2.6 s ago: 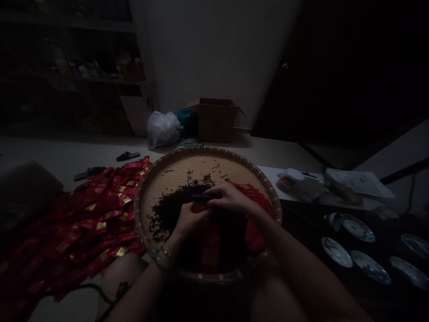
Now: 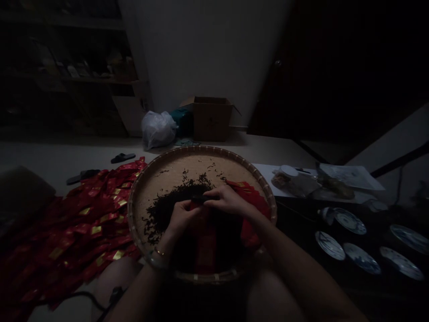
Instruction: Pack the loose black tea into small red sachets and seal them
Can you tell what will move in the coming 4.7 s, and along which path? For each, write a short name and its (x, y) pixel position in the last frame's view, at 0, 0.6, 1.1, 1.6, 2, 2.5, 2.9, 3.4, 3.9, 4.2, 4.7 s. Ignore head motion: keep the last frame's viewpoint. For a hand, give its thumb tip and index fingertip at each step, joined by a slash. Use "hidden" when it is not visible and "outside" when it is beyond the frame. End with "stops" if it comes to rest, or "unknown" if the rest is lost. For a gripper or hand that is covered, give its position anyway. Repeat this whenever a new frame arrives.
black handheld heat sealer: (202, 199) (202, 197) (201, 200) (202, 199) (215, 191) hidden hidden hidden hidden hidden (228, 209)
filled red tea sachet: (197, 212) (198, 213) (198, 215) (199, 215) (196, 214) (198, 216) (198, 218) (197, 219) (201, 219) (200, 218) (198, 203)
left hand: (206, 208)/(203, 207) (203, 204)/(200, 202) (197, 201)/(196, 200) (201, 205)/(199, 197) (198, 203)/(196, 199) (197, 201)/(199, 207) (191, 206)/(188, 197) (188, 209)/(179, 197) (192, 213)/(188, 198) (193, 205)/(193, 209) (203, 207)/(200, 201)
right hand: (205, 204)/(199, 201) (205, 202)/(200, 202) (203, 206)/(198, 202) (204, 205)/(199, 203) (215, 201)/(210, 196) (207, 206)/(206, 200) (202, 204)/(201, 207) (203, 208)/(202, 195) (207, 206)/(205, 194) (206, 206)/(204, 196) (222, 217)/(221, 200)

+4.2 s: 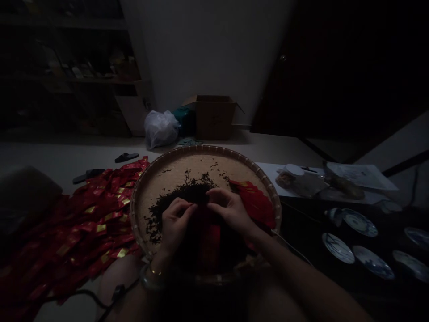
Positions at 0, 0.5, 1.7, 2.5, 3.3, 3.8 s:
black handheld heat sealer: hidden (231, 209) (208, 198) (228, 202) (229, 219) (229, 219)
filled red tea sachet: (202, 218) (200, 203) (202, 214) (196, 216) (198, 216) (200, 215)
left hand: (195, 205)/(195, 209) (205, 207)/(203, 200) (209, 208)/(206, 207) (199, 202)/(198, 204) (194, 197)/(190, 214) (194, 199)/(198, 199)
right hand: (208, 206)/(206, 196) (225, 216)/(224, 200) (207, 202)/(202, 195) (225, 208)/(222, 202) (200, 202)/(201, 207) (202, 201)/(201, 202)

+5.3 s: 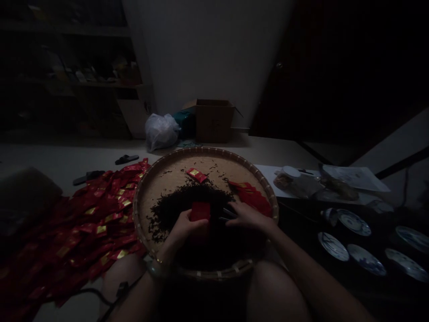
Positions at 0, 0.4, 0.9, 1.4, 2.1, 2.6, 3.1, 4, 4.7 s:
black handheld heat sealer: (229, 215) (226, 217) (225, 213) (209, 205) (206, 206) stops
filled red tea sachet: (200, 219) (201, 220) (200, 219) (201, 223) (201, 226) (202, 226) (201, 230) stops
left hand: (209, 221)/(206, 215) (210, 222)/(206, 216) (210, 222)/(206, 216) (210, 228)/(208, 218) (211, 231)/(209, 222) (212, 231)/(207, 222) (204, 213)/(204, 209) (210, 227)/(209, 218) (210, 228)/(207, 224)
right hand: (227, 225)/(225, 207) (229, 219)/(225, 209) (235, 231)/(228, 209) (209, 214)/(207, 202) (207, 213)/(205, 210) (210, 216)/(205, 211) (210, 218)/(207, 215) (210, 219)/(206, 209) (209, 217)/(206, 212)

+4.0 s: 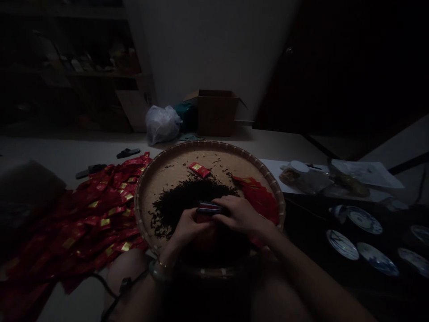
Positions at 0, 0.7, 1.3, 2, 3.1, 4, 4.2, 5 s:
black handheld heat sealer: (211, 208) (210, 208) (210, 208) (210, 208) (210, 207) (208, 208) (220, 194) hidden
left hand: (215, 224)/(213, 214) (215, 226)/(211, 220) (215, 225)/(212, 220) (215, 224)/(212, 220) (214, 224)/(212, 219) (214, 219)/(210, 215) (208, 213)/(206, 207) (202, 206)/(208, 210)
right hand: (214, 216)/(210, 206) (213, 214)/(210, 208) (213, 213)/(211, 208) (213, 213)/(211, 208) (213, 213)/(211, 207) (211, 215)/(207, 206) (219, 203)/(216, 190) (209, 209)/(208, 212)

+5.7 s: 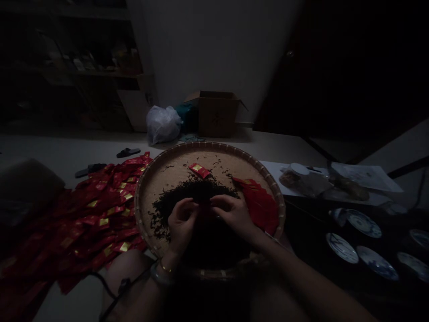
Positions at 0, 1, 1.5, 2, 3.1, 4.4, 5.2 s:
filled red tea sachet: (204, 217) (207, 203) (210, 159) stops
empty red sachet: hidden hidden hidden (233, 173) (199, 211) (161, 216) (189, 219)
bunch of empty red sachets: (259, 200) (259, 200) (259, 200) (259, 200) hidden (187, 197) (168, 217)
left hand: (197, 207)/(192, 200) (186, 200)/(190, 197) unknown
right hand: (212, 208)/(209, 202) (217, 186)/(215, 186) (234, 177)/(234, 176) (234, 174)/(231, 171) unknown

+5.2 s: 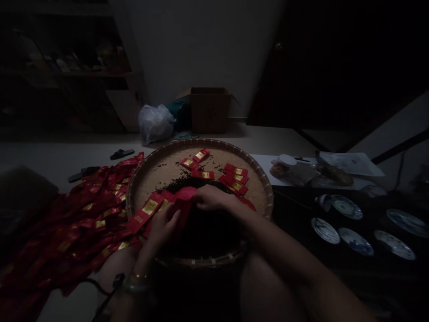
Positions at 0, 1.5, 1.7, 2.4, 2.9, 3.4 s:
empty red sachet with gold label: hidden (196, 214) (196, 218) (199, 224) (194, 219) (198, 222)
right hand: (195, 204)/(192, 203) (213, 199)/(209, 202) (208, 201)/(207, 207) (200, 203)/(201, 199) (200, 208)/(200, 208) (198, 212)/(203, 216)

